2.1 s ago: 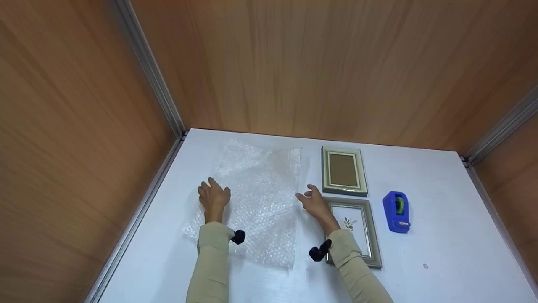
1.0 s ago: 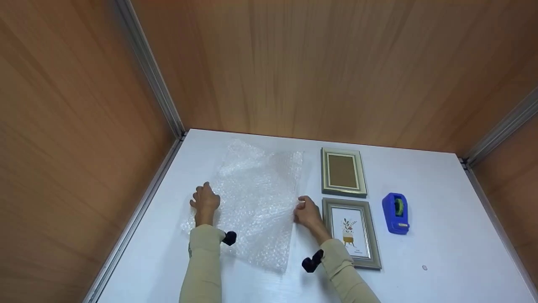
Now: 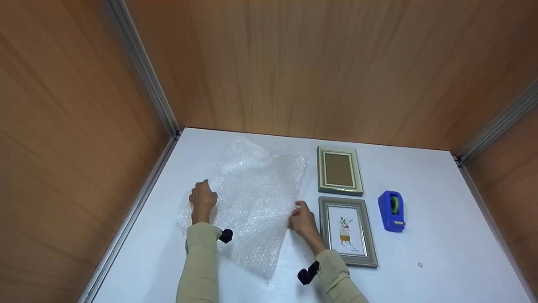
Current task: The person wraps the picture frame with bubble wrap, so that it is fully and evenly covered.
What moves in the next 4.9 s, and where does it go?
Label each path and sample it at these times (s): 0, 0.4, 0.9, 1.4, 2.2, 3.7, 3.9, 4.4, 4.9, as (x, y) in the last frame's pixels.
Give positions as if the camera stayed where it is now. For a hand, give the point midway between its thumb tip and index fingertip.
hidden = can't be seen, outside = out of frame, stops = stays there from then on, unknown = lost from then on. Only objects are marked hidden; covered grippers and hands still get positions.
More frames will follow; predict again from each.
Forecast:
left hand: (205, 187) (204, 188) (203, 188) (209, 178) (272, 192) (318, 230) (318, 230) (317, 229) (314, 226)
right hand: (289, 210) (288, 211) (288, 212) (298, 202) (330, 201) (365, 231) stops

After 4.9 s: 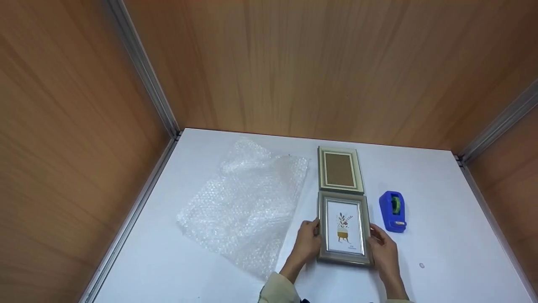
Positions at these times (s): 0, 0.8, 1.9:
gray picture frame with plant print: (344, 227) (332, 214) (294, 193)
left hand: (315, 226) (303, 213) (266, 194)
right hand: (367, 231) (355, 217) (315, 198)

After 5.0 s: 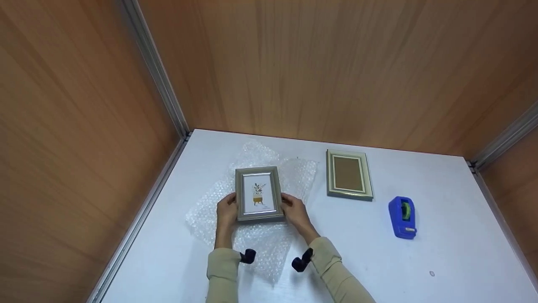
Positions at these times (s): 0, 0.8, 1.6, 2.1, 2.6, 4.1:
right hand: (276, 197) (275, 198) (299, 184) (307, 185) (302, 187) (267, 195)

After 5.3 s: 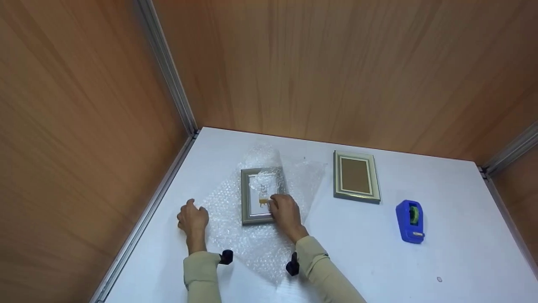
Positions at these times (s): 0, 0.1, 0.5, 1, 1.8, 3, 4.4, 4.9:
left hand: (195, 204) (191, 207) (198, 212) (208, 202) (254, 191) (259, 209) (258, 203) (261, 205)
right hand: (267, 200) (266, 200) (266, 200) (267, 200) (268, 201) (273, 197) (276, 202) (280, 225)

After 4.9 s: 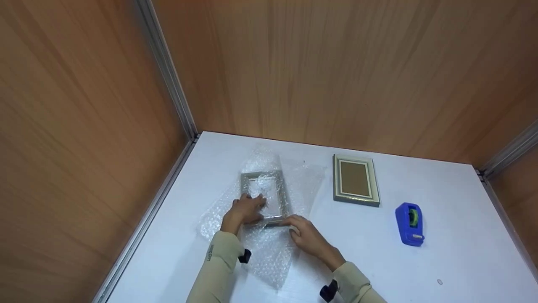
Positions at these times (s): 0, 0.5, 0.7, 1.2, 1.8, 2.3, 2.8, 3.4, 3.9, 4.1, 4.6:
left hand: (261, 209) (259, 208) (259, 207) (259, 208) (257, 206) (257, 195) (256, 191) (259, 193) (261, 202) (254, 205) (253, 198)
right hand: (281, 228) (284, 248) (284, 250) (283, 250) (279, 247) (275, 234) (271, 213) (270, 203) stops

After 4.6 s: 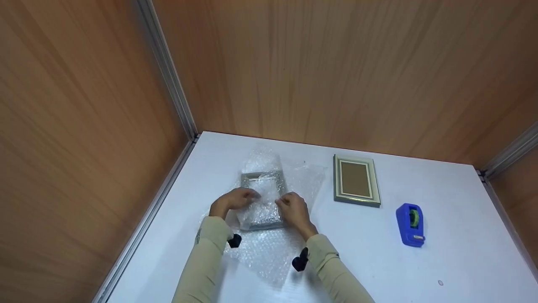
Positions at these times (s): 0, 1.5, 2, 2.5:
left hand: (254, 198) (254, 198) (256, 196) (250, 173)

